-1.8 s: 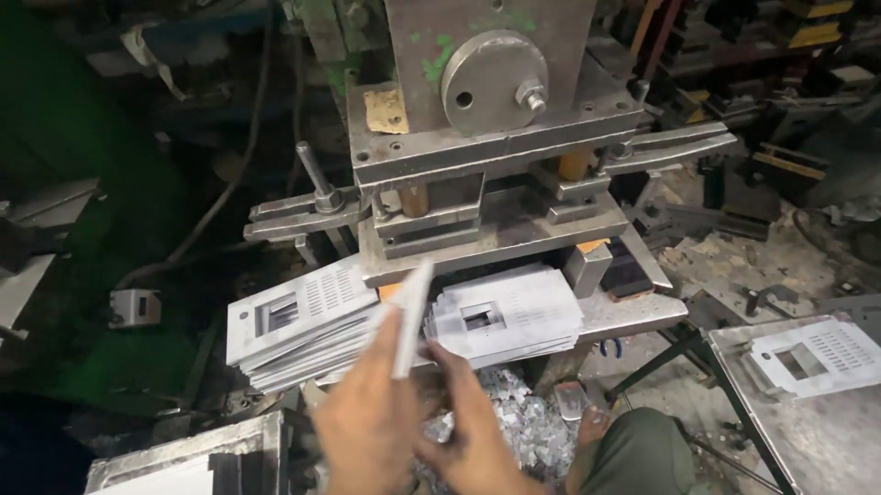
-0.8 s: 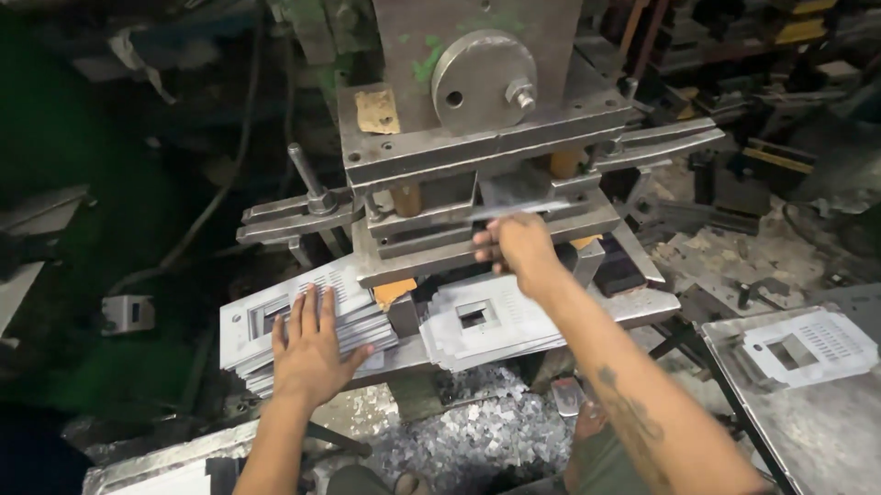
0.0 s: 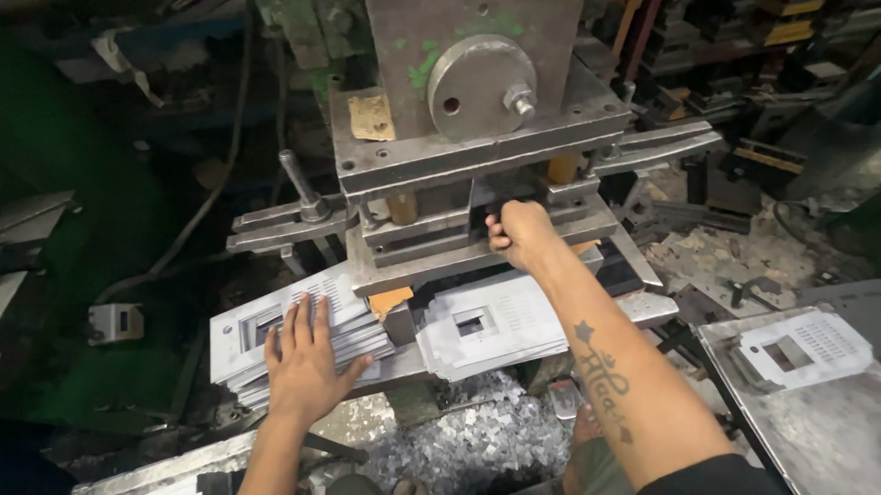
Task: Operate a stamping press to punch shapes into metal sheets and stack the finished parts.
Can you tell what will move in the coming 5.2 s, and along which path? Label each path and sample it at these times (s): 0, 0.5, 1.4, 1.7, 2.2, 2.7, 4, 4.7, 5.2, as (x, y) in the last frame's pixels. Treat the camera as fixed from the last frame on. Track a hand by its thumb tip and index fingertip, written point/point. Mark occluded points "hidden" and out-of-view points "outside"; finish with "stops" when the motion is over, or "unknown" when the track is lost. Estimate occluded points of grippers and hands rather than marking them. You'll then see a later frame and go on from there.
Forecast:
slotted metal sheet with window: (493, 194) (491, 193) (489, 197) (489, 195) (489, 203) (482, 228) (492, 323) stops
slotted metal sheet with window: (286, 322) (286, 322) (286, 322) (286, 322) (286, 322) (286, 322) (274, 339) (267, 340) (339, 375)
left hand: (368, 359)/(317, 302) (369, 356)/(317, 302) (366, 358)/(315, 303) (365, 358)/(315, 303) (366, 357)/(314, 302) (353, 347)/(314, 302) (310, 375)/(267, 334) (259, 381)/(252, 352) (333, 440)/(325, 399)
right hand: (509, 224)/(495, 213) (507, 224)/(496, 210) (502, 223)/(489, 216) (500, 222)/(489, 216) (503, 225)/(488, 214) (503, 242)/(500, 246) (512, 400)/(500, 419) (517, 408)/(505, 429) (447, 432)/(433, 412)

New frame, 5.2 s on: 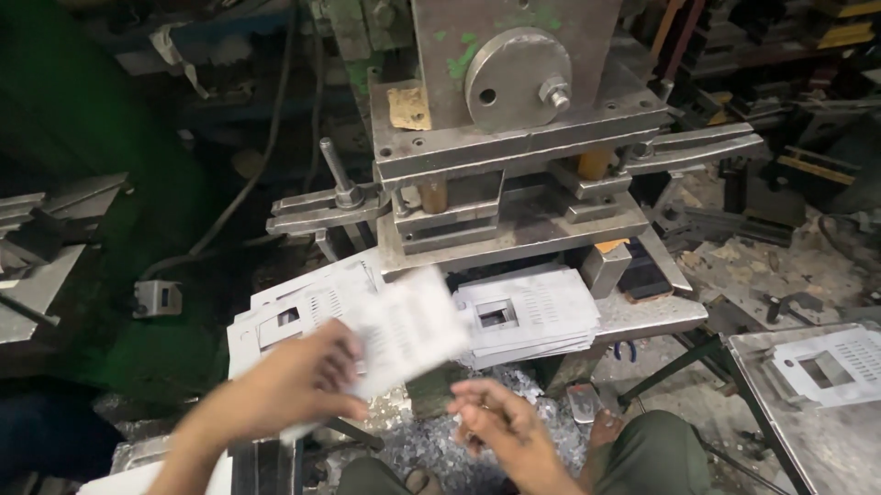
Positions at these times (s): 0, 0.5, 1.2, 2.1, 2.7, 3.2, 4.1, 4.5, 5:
slotted metal sheet with window: (369, 349) (525, 254) (518, 188) (519, 188) (519, 199) (514, 243) (517, 313) stops
slotted metal sheet with window: (306, 311) (306, 311) (306, 311) (306, 311) (306, 311) (306, 311) (338, 269) (467, 315) (518, 208)
left hand: (361, 408)/(354, 371) (395, 321)/(365, 283) (394, 356)/(352, 287) (392, 352)/(353, 287) (390, 348)/(351, 285) (355, 348)/(319, 293) (349, 352)/(329, 306) (437, 381)/(427, 330) (381, 359)/(346, 289)
right hand: (469, 413)/(455, 393) (564, 268)/(563, 261) (526, 212)/(504, 207) (528, 215)/(512, 207) (527, 213)/(512, 205) (544, 261)/(540, 257) (481, 370)/(470, 362) (506, 330)/(496, 316) (544, 221)/(545, 223)

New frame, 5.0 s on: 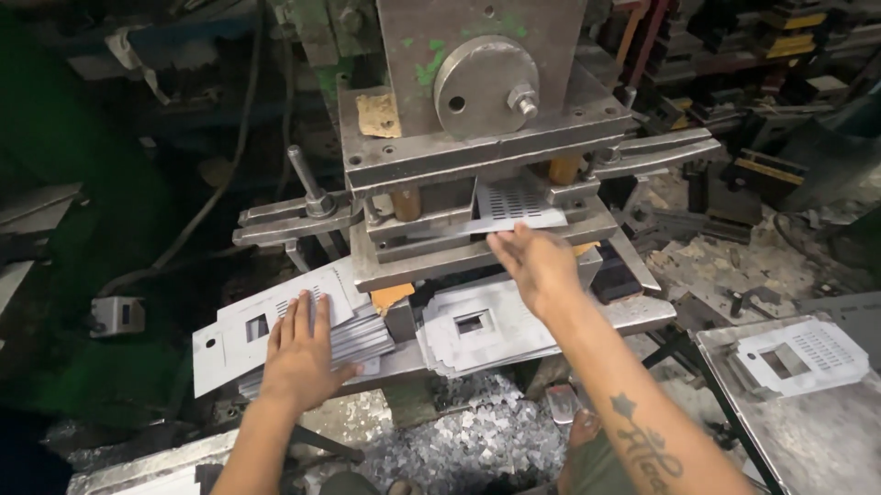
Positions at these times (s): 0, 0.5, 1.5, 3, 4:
slotted metal sheet with window: (493, 213) (494, 197) (495, 195) (493, 312) (493, 312)
slotted metal sheet with window: (274, 326) (274, 326) (274, 326) (296, 335) (495, 203)
left hand: (359, 368)/(322, 298) (366, 368)/(320, 297) (365, 364)/(320, 297) (325, 336)/(334, 292) (362, 356)/(314, 297)
right hand: (519, 227)/(520, 228) (498, 217)/(478, 218) (503, 219)/(495, 209) (451, 385)/(449, 363) (507, 231)/(502, 229)

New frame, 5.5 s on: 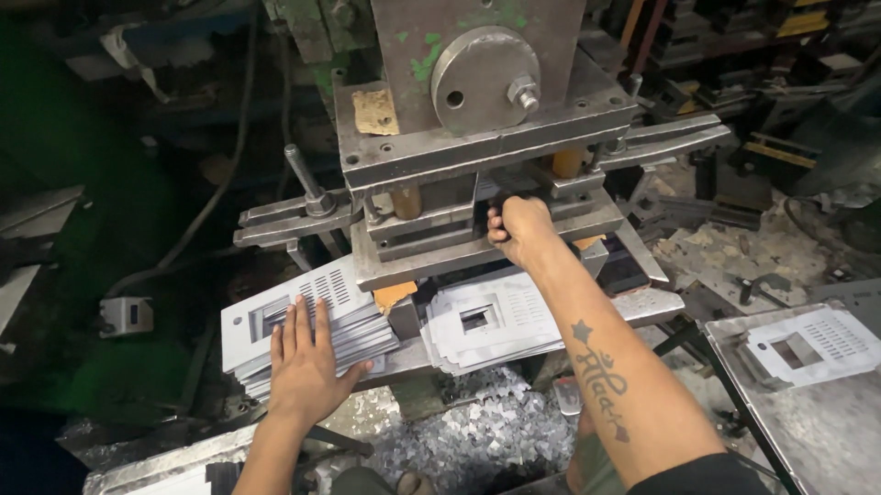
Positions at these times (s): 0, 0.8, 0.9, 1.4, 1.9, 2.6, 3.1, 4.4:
slotted metal sheet with window: (496, 191) (493, 199) (494, 200) (513, 302) (507, 323) stops
slotted metal sheet with window: (296, 311) (296, 311) (296, 311) (296, 311) (285, 312) (434, 329) (495, 197) (497, 188)
left hand: (367, 363)/(315, 303) (364, 360)/(315, 302) (362, 360)/(315, 303) (324, 343)/(295, 302) (272, 355)/(278, 321) (392, 387)/(397, 335) (361, 351)/(324, 286) (372, 355)/(326, 285)
right hand: (507, 217)/(497, 206) (508, 213)/(499, 202) (505, 213)/(496, 201) (545, 327)/(537, 339) (544, 354)/(531, 378) (473, 343)/(463, 333) (517, 223)/(515, 222) (500, 214)/(488, 205)

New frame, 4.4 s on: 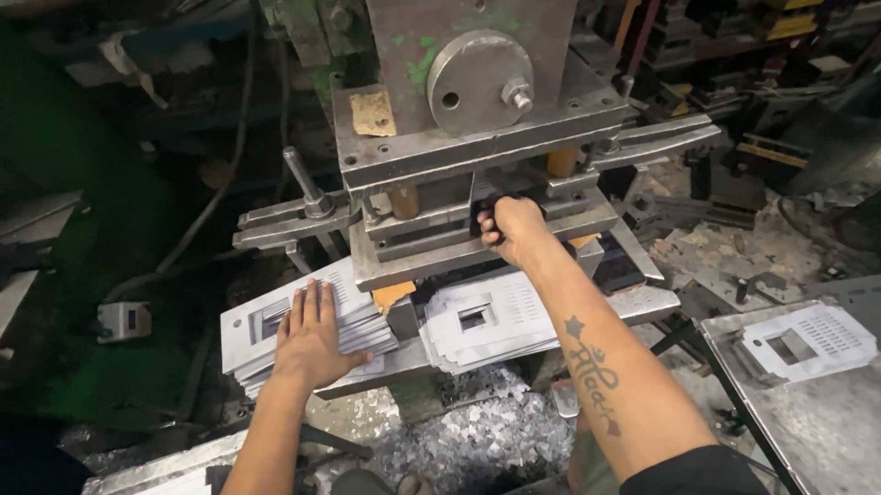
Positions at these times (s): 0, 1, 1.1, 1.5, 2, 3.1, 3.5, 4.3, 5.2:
slotted metal sheet with window: (493, 190) (483, 229) (494, 260) (500, 323) stops
slotted metal sheet with window: (293, 313) (293, 313) (293, 313) (293, 310) (297, 317) (488, 294) (494, 206) (494, 191) (495, 201)
left hand: (370, 358)/(324, 288) (367, 356)/(323, 288) (363, 358)/(322, 291) (313, 360)/(284, 327) (298, 366)/(284, 336) (383, 338)/(358, 299) (341, 353)/(304, 300) (361, 368)/(308, 298) (361, 368)/(305, 299)
right hand: (497, 216)/(485, 208) (508, 236)/(509, 239) (524, 283)/(524, 287) (545, 362)/(537, 385) (555, 401)/(544, 420) (521, 308)/(512, 290) (513, 227)/(510, 227) (507, 213)/(496, 204) (501, 217)/(490, 208)

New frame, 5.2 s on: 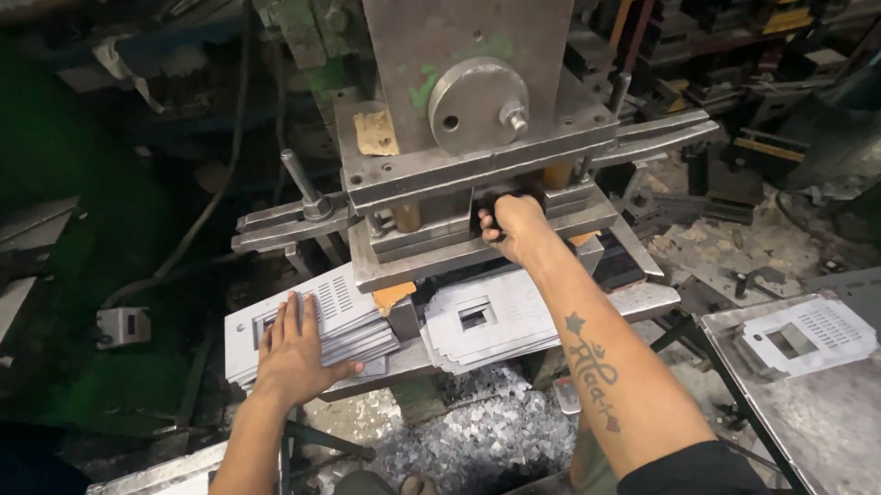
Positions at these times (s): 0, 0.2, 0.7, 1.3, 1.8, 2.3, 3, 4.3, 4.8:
slotted metal sheet with window: (490, 199) (490, 200) (504, 279) (495, 311) stops
slotted metal sheet with window: (297, 319) (297, 319) (297, 319) (275, 355) (448, 330) (494, 206) (491, 185) (489, 197) (485, 234)
left hand: (361, 367)/(305, 299) (362, 366)/(305, 298) (329, 365)/(304, 300) (271, 394)/(273, 365) (397, 370)/(391, 333) (368, 364)/(321, 301) (371, 368)/(318, 301) (369, 366)/(316, 298) (353, 348)/(313, 294)
right hand: (498, 215)/(487, 207) (497, 207)/(487, 203) (532, 302)/(529, 307) (504, 381)/(497, 391) (486, 341)/(479, 334) (520, 227)/(513, 232) (504, 214)/(490, 202) (497, 215)/(484, 206) (516, 254)/(513, 253)

